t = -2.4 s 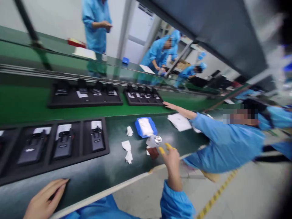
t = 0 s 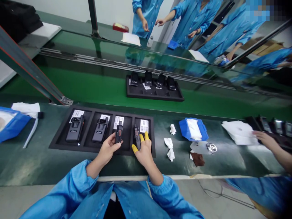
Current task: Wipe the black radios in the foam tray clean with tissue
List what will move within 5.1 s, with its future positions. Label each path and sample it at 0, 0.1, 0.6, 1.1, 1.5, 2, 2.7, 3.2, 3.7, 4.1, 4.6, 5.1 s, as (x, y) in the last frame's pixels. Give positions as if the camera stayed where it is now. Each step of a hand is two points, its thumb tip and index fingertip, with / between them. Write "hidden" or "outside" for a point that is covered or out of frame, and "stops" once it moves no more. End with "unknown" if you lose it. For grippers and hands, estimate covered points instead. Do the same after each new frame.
black radio: (137, 137) (139, 138) (142, 139) (142, 142) (144, 139) (142, 140) (143, 139) (144, 136) (146, 114) (145, 119) stops
black radio: (119, 134) (120, 134) (120, 138) (119, 138) (125, 139) (125, 143) (120, 143) (118, 144) (130, 142) (133, 141) (134, 139) (133, 139)
crumpled white tissue: (171, 155) (171, 155) (171, 155) (171, 155) (171, 155) (171, 155) (171, 155) (171, 155) (171, 155) (175, 147) (185, 151) (217, 141)
left hand: (122, 143)/(120, 134) (122, 143)/(119, 134) (123, 142)/(122, 136) (115, 139)/(118, 133) (122, 148)/(119, 129) (130, 160)/(119, 132) (125, 153)/(118, 132) (123, 153)/(119, 136) (134, 147)/(131, 138) (137, 148)/(133, 140) (139, 143)/(135, 137) (137, 144)/(132, 137)
right hand: (135, 145)/(140, 135) (136, 144)/(140, 135) (137, 145)/(142, 132) (148, 141)/(143, 134) (145, 138)/(141, 141) (143, 140)/(140, 143) (140, 148)/(142, 136) (143, 143)/(148, 132) (146, 122)/(151, 113) (174, 148)/(178, 144) (184, 153)/(182, 149) (225, 148)/(220, 144)

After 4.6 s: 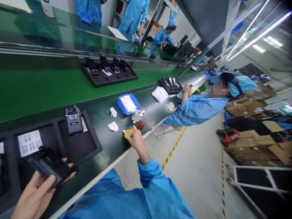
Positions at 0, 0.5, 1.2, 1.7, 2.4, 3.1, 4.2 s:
black radio: (49, 167) (53, 166) (54, 177) (47, 179) (36, 180) (30, 184) (50, 171)
crumpled white tissue: (128, 133) (142, 113) (54, 186) (40, 203) (36, 203) (104, 146) (118, 137)
left hand: (58, 169)/(57, 161) (58, 170)/(57, 162) (67, 197)/(49, 165) (60, 207)/(42, 169) (53, 206)/(29, 169) (47, 206)/(20, 168) (64, 177)/(58, 159)
right hand: (128, 135)/(126, 132) (147, 115)/(145, 114) (73, 177)/(52, 186) (61, 191)/(35, 210) (60, 189)/(24, 209) (112, 150)/(107, 148) (122, 138)/(119, 137)

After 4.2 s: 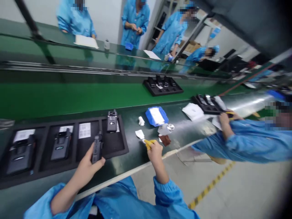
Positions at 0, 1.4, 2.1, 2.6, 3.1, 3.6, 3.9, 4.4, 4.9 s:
black radio: (97, 149) (87, 127) (100, 129) stops
black radio: (61, 145) (61, 145) (72, 154) (74, 154) (75, 156) (68, 157) (65, 159) (63, 165) (79, 161)
black radio: (21, 156) (21, 156) (21, 156) (26, 164) (13, 173) outside outside outside outside
crumpled white tissue: (144, 142) (146, 143) (149, 146) stops
left hand: (105, 157)/(100, 143) (87, 126)/(88, 123) (70, 141)/(68, 135) (50, 163)/(41, 153) (43, 171)/(14, 161) (27, 179)/(20, 167) (20, 185)/(18, 173) (41, 194)/(44, 171) (31, 189)/(50, 169)
right hand: (148, 143)/(144, 142) (151, 146)/(148, 147) (117, 159)/(115, 156) (122, 161)/(120, 160) (69, 174)/(80, 155) (64, 171)/(72, 152) (57, 174)/(70, 150) (64, 179)/(68, 155) (87, 162)/(85, 151)

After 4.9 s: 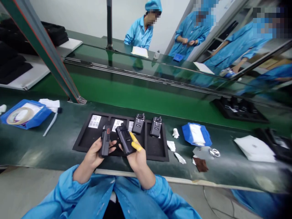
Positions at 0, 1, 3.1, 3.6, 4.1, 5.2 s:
black radio: (125, 139) (134, 140) (118, 119) stops
black radio: (105, 142) (119, 140) hidden hidden (99, 118) (99, 118)
crumpled white tissue: (180, 158) (180, 158) (179, 149) (192, 152) stops
white tissue: (171, 145) (171, 145) (171, 145) (172, 137) (164, 142) (134, 143)
left hand: (101, 142)/(107, 135) (123, 155)/(115, 127) unknown
right hand: (131, 142)/(129, 134) (137, 141)/(133, 141) (185, 152)/(183, 149) (176, 140)/(177, 139) (173, 141)/(168, 141) (140, 141)/(138, 142)

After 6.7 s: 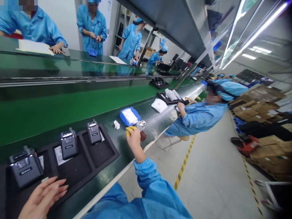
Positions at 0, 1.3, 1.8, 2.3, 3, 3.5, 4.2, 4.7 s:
white tissue: hidden (76, 174) (63, 186) (66, 183) (63, 188) (59, 194) (62, 187) (64, 183)
left hand: (58, 182)/(57, 179) (61, 184)/(60, 185) (58, 186)/(63, 182) (65, 190)/(61, 171) (55, 191)/(50, 172) (52, 191)/(50, 168) (52, 190)/(46, 161) (56, 192)/(49, 161)
right hand: (126, 132)/(125, 129) (85, 160)/(86, 157) (72, 184)/(70, 182) (72, 186)/(73, 180) (78, 173)/(77, 163) (64, 182)/(61, 184) (51, 189)/(62, 185) (56, 189)/(59, 172)

